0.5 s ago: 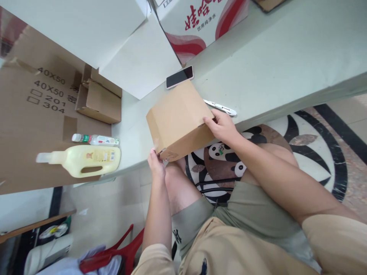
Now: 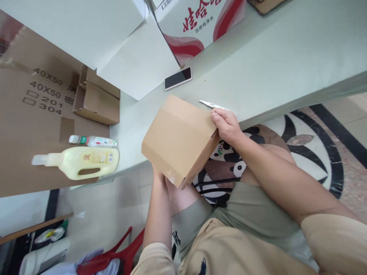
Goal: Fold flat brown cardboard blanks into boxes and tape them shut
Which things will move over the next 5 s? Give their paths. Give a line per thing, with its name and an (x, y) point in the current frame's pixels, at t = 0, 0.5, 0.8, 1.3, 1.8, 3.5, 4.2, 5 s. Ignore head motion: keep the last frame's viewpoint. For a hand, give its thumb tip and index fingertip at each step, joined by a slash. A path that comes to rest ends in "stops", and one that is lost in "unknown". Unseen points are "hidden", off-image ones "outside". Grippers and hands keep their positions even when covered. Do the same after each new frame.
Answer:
brown cardboard box with printed flap: (180, 141) (174, 145) (167, 137) (176, 119) (179, 110) outside stops
brown cardboard box: (97, 103) (97, 103) (97, 103) (97, 103) (97, 103) (97, 103) (97, 103) (87, 135)
right hand: (209, 111)/(216, 123) (204, 120)/(204, 120) (202, 119)/(203, 120) (204, 111)/(206, 117) (191, 121)/(198, 121) unknown

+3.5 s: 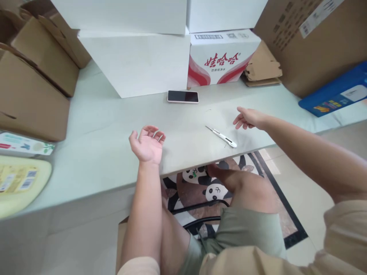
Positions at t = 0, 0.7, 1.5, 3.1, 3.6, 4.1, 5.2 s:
brown cardboard box: (32, 99) (32, 99) (55, 105) (194, 138) (190, 145) (189, 139) (189, 129)
left hand: (131, 129)/(150, 130) (88, 150)/(103, 149) (58, 166)/(75, 163) (141, 141)/(158, 131) (162, 137)/(163, 131) (150, 135)/(155, 129) (169, 139)/(178, 151)

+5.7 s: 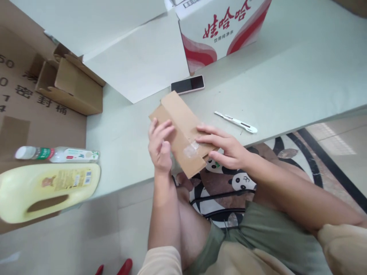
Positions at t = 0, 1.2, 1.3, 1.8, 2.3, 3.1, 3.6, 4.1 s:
brown cardboard box: (183, 134) (185, 134) (185, 134) (184, 133) (183, 134) (179, 138) (188, 118) (190, 118)
white utility knife: (237, 122) (256, 128) (254, 146) (239, 155) (238, 153) (226, 121) (225, 109) (225, 109)
left hand: (167, 141)/(172, 127) (169, 142)/(176, 130) (169, 142)/(177, 130) (169, 142)/(176, 130) (167, 144)/(176, 131) (158, 145)/(164, 134) (152, 135)/(162, 131) (162, 135)/(163, 134)
right hand: (209, 155)/(195, 142) (248, 121)/(240, 127) (230, 143)/(233, 138) (217, 154)/(219, 155) (217, 151)/(219, 153) (224, 127)/(219, 117) (214, 134)/(211, 128) (206, 144)/(208, 134)

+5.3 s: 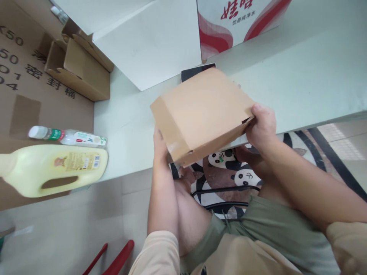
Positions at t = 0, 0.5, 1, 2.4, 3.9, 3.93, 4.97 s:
brown cardboard box: (201, 116) (187, 127) (191, 117) hidden hidden hidden hidden
brown cardboard box: (79, 70) (79, 70) (79, 70) (79, 70) (186, 128) (189, 129) (193, 119)
right hand: (252, 103)/(246, 116) (230, 115)/(231, 105) (231, 114)/(230, 120) unknown

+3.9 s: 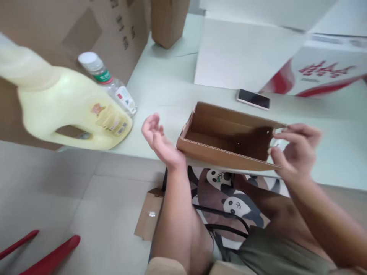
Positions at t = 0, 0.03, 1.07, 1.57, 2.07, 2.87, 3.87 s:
brown cardboard box: (229, 137) (232, 140) (238, 132) (241, 134) (243, 135) (241, 139) (242, 140)
left hand: (157, 132)/(158, 122) (166, 129)/(173, 119) (248, 123)/(245, 122) (249, 127)/(241, 125) (244, 134)/(240, 122) (238, 132)/(244, 124) (239, 133)/(245, 124)
right hand: (268, 141)/(267, 135) (274, 150)/(273, 140) (328, 159)/(300, 147) (321, 159)/(305, 149) (311, 157)/(338, 134) (312, 158)/(302, 150) (311, 163)/(303, 149)

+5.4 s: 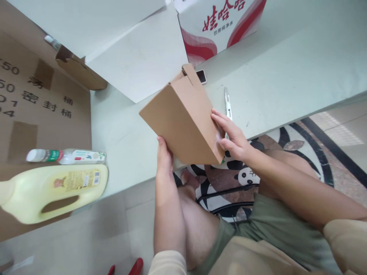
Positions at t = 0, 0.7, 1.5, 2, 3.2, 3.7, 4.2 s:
brown cardboard box: (185, 118) (196, 123) (186, 127) (188, 126) (219, 114) (236, 107) (243, 103)
white utility knife: (228, 105) (228, 105) (226, 104) (226, 109) (308, 113) (332, 127) (307, 149)
right hand: (220, 143)/(210, 115) (216, 146)/(204, 128) (224, 123)/(222, 117) (229, 118)/(224, 113) (304, 117)/(287, 107) (335, 139)/(286, 139) (288, 179)/(291, 179)

